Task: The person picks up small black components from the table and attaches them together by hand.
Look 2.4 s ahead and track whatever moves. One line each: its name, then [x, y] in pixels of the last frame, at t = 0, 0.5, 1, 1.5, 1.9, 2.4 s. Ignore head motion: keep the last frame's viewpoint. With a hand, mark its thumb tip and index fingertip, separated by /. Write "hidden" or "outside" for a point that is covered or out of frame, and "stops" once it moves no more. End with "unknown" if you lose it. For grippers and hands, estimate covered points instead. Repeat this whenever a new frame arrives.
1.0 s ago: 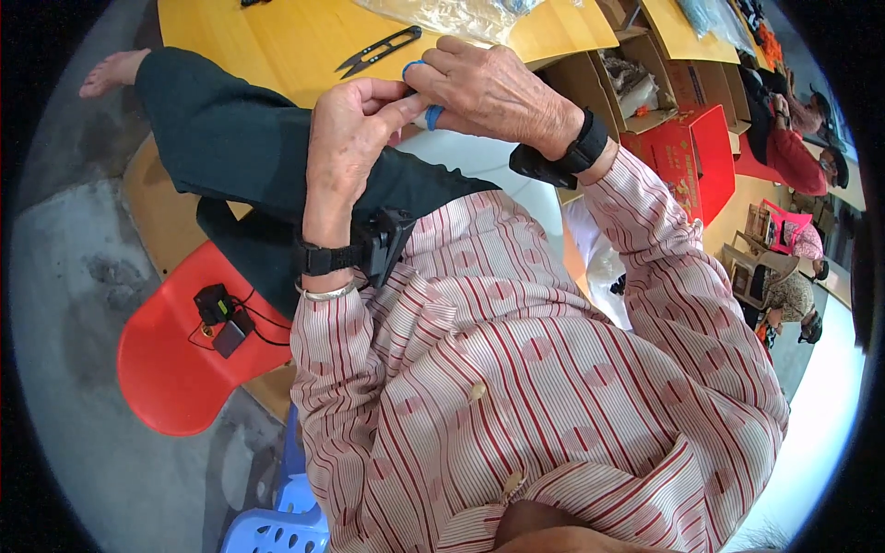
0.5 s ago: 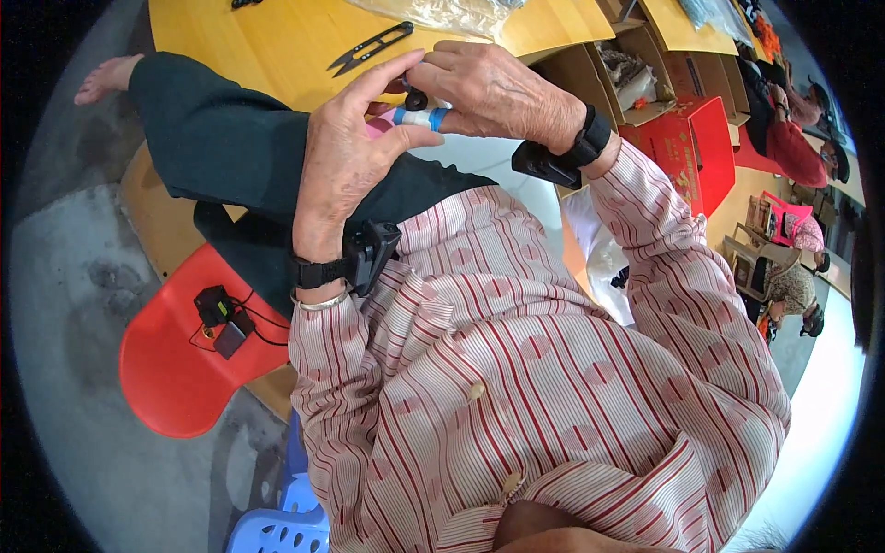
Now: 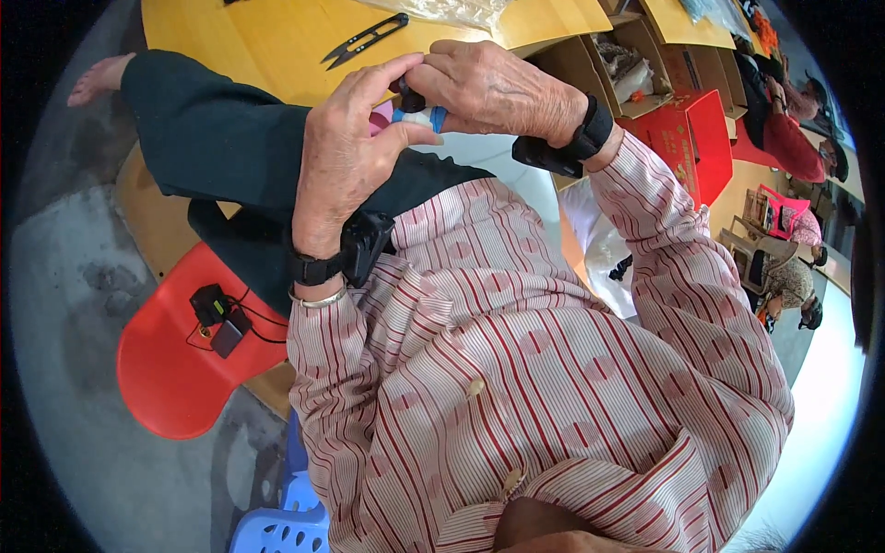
small round black component: [411, 98] [422, 107] [412, 82] [396, 80] [401, 90] [402, 88]
left hand: [431, 134]/[420, 62] [439, 140]/[427, 71] [415, 108]/[390, 52] [395, 84]/[368, 45] [380, 80]/[372, 47] [355, 64]/[362, 48]
right hand: [433, 117]/[415, 82] [437, 122]/[426, 90] [438, 97]/[436, 72] [431, 86]/[420, 59] [426, 105]/[408, 71] [423, 109]/[408, 78]

